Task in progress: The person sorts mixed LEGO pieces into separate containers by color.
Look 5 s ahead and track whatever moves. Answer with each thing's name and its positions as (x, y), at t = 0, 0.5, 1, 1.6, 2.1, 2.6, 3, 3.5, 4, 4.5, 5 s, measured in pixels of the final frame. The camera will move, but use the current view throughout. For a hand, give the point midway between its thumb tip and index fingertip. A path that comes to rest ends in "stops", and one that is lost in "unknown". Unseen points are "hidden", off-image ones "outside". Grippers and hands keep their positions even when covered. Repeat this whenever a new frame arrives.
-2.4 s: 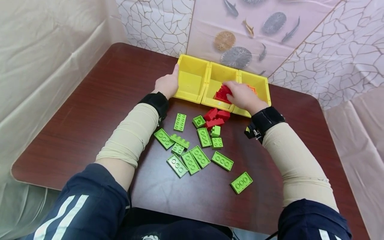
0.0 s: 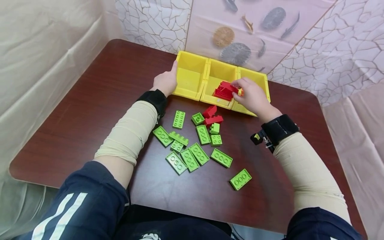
red LEGO brick: (229, 87) (226, 75) (224, 80) (225, 83) stops
long red LEGO brick: (214, 120) (214, 120) (214, 120) (214, 120) (214, 120) (214, 120) (214, 120) (213, 121) (217, 115) (222, 99) (212, 88)
right hand: (236, 91) (231, 75) (229, 79) (228, 81) (222, 80) (222, 86) (223, 107) (220, 121) (224, 115) (227, 99) (216, 85)

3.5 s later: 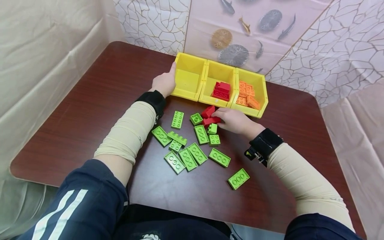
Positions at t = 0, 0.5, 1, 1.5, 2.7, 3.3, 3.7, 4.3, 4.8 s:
long red LEGO brick: (211, 121) (215, 115) (220, 100) (210, 89) stops
red LEGO brick: (208, 112) (208, 112) (208, 112) (208, 112) (208, 112) (207, 111) (208, 113) (211, 109) (218, 81)
right hand: (218, 121) (222, 115) (224, 99) (214, 86) (216, 100) (212, 111) (211, 113) (215, 109) (221, 82)

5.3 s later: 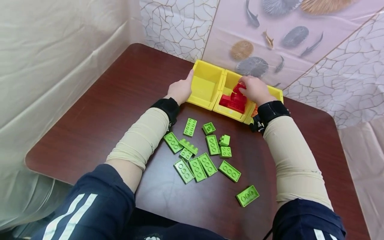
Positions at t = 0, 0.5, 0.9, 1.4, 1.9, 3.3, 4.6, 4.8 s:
green 2x4 LEGO plate: (247, 196) (247, 196) (247, 196) (247, 196) (247, 196) (253, 174) (200, 88) (198, 91)
right hand: (242, 87) (242, 91) (245, 97) (255, 130) (259, 170) (258, 178) (205, 93) (203, 93)

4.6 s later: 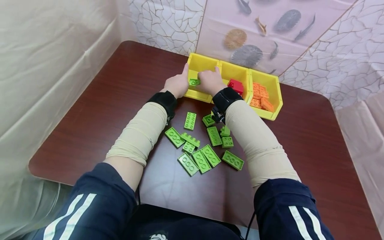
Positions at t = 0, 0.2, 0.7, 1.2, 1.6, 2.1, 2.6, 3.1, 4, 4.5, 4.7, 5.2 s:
green 2x4 LEGO plate: (233, 160) (233, 160) (233, 160) (233, 160) (233, 160) (233, 160) (232, 157) (229, 128) (195, 82) (195, 84) stops
right hand: (201, 86) (199, 87) (200, 86) (206, 95) (223, 117) (239, 155) (235, 159) (230, 130) (200, 82) (199, 85) (199, 85) (206, 95)

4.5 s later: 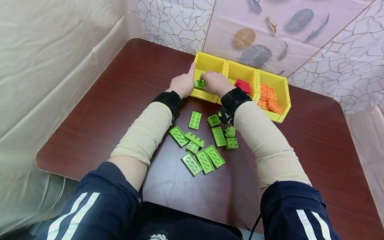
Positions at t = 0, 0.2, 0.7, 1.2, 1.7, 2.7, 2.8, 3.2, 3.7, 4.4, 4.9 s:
green 2x4 LEGO plate: (218, 137) (218, 137) (218, 137) (218, 137) (219, 135) (212, 105) (210, 100) (201, 82) (199, 82) (205, 84) (205, 84)
right hand: (205, 85) (205, 84) (212, 95) (222, 120) (220, 134) (212, 107) (210, 101) (205, 82) (203, 82) (207, 97) (221, 148)

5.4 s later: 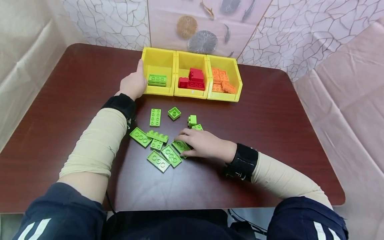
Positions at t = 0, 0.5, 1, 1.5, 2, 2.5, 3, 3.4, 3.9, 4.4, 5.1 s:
green 2x4 LEGO plate: (181, 147) (179, 140) (168, 97) (158, 65) (156, 69) (158, 75) stops
green studded 2x4 LEGO plate: (155, 117) (155, 117) (155, 117) (155, 117) (155, 117) (155, 117) (155, 117) (155, 117) (154, 121) (158, 115) (164, 71)
right hand: (182, 148) (182, 140) (170, 97) (161, 68) (159, 70) (159, 71) (154, 86) (156, 111) (158, 120) (162, 114) (166, 72)

